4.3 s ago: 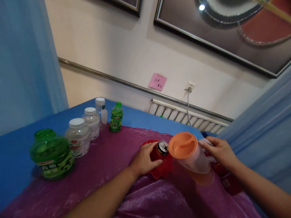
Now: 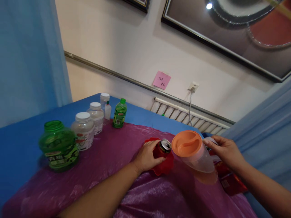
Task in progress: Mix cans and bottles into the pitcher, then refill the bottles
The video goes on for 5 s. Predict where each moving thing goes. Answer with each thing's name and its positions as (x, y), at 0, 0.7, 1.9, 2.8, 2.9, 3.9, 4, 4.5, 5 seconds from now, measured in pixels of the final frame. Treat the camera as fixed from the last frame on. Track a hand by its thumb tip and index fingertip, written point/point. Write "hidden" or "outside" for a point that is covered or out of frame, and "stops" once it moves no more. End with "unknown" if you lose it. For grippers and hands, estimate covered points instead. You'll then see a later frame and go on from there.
clear pitcher with orange lid: (195, 156) (195, 156) (194, 156) (195, 157) (195, 157) (195, 157) (195, 157) (193, 157) (193, 148)
right hand: (203, 140)/(210, 149) (202, 140)/(208, 149) (202, 141)/(210, 149) (202, 141)/(210, 150) (202, 141)/(210, 150) (202, 141)/(209, 150) (202, 141)/(208, 150) (202, 142)/(204, 149) (211, 134)/(212, 143)

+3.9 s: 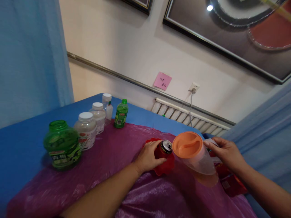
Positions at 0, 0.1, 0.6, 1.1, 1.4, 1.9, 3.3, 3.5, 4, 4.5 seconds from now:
clear pitcher with orange lid: (196, 157) (196, 157) (194, 158) (195, 148) (189, 139) stops
left hand: (164, 161)/(164, 142) (164, 161)/(164, 142) (164, 161)/(164, 142) (163, 157)/(162, 140) (162, 155)/(160, 137) (163, 151)/(158, 137) (166, 161)/(166, 143) (166, 161)/(166, 143) (167, 160)/(165, 142) (167, 160)/(164, 139)
right hand: (203, 141)/(210, 150) (203, 142)/(209, 150) (203, 143)/(205, 149) (212, 134)/(213, 143) (206, 132)/(208, 142) (209, 139)/(204, 144) (172, 155)/(175, 142) (171, 156)/(173, 142) (168, 157)/(176, 139) (168, 155)/(174, 142)

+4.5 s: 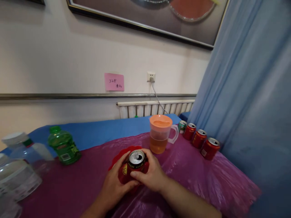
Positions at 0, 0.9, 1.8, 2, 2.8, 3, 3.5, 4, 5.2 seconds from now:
red can with black rim: (135, 167) (229, 163) (224, 161) (225, 166) stops
left hand: (137, 177)/(130, 153) (135, 167)/(129, 150) (132, 167)/(128, 152) (129, 167)/(126, 153) (106, 165)/(102, 154) (103, 166)/(99, 154) (89, 199)/(86, 186) outside (79, 153)/(50, 152)
right hand: (131, 174)/(137, 153) (225, 159)/(234, 153) (220, 157)/(231, 151) (227, 162)/(239, 156) outside outside outside outside (171, 175)/(169, 172)

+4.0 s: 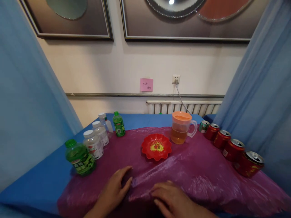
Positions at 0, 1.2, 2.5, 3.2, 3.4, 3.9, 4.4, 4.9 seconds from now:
clear pitcher with orange lid: (180, 128) (180, 128) (180, 128) (180, 128) (180, 128) (180, 129) (175, 130) (173, 129)
small green bottle: (119, 125) (120, 124) (150, 131) (150, 136) (150, 136) (152, 136) (153, 138) (154, 138)
left hand: (131, 178)/(132, 169) (126, 127)/(113, 123) (153, 133)/(148, 126) (151, 139)/(148, 129) (152, 139)/(148, 129) (153, 142)/(150, 130) (154, 144)/(152, 132) (154, 145)/(153, 133)
right hand: (157, 203)/(150, 199) (184, 153)/(183, 153) (194, 142)/(195, 140) unknown

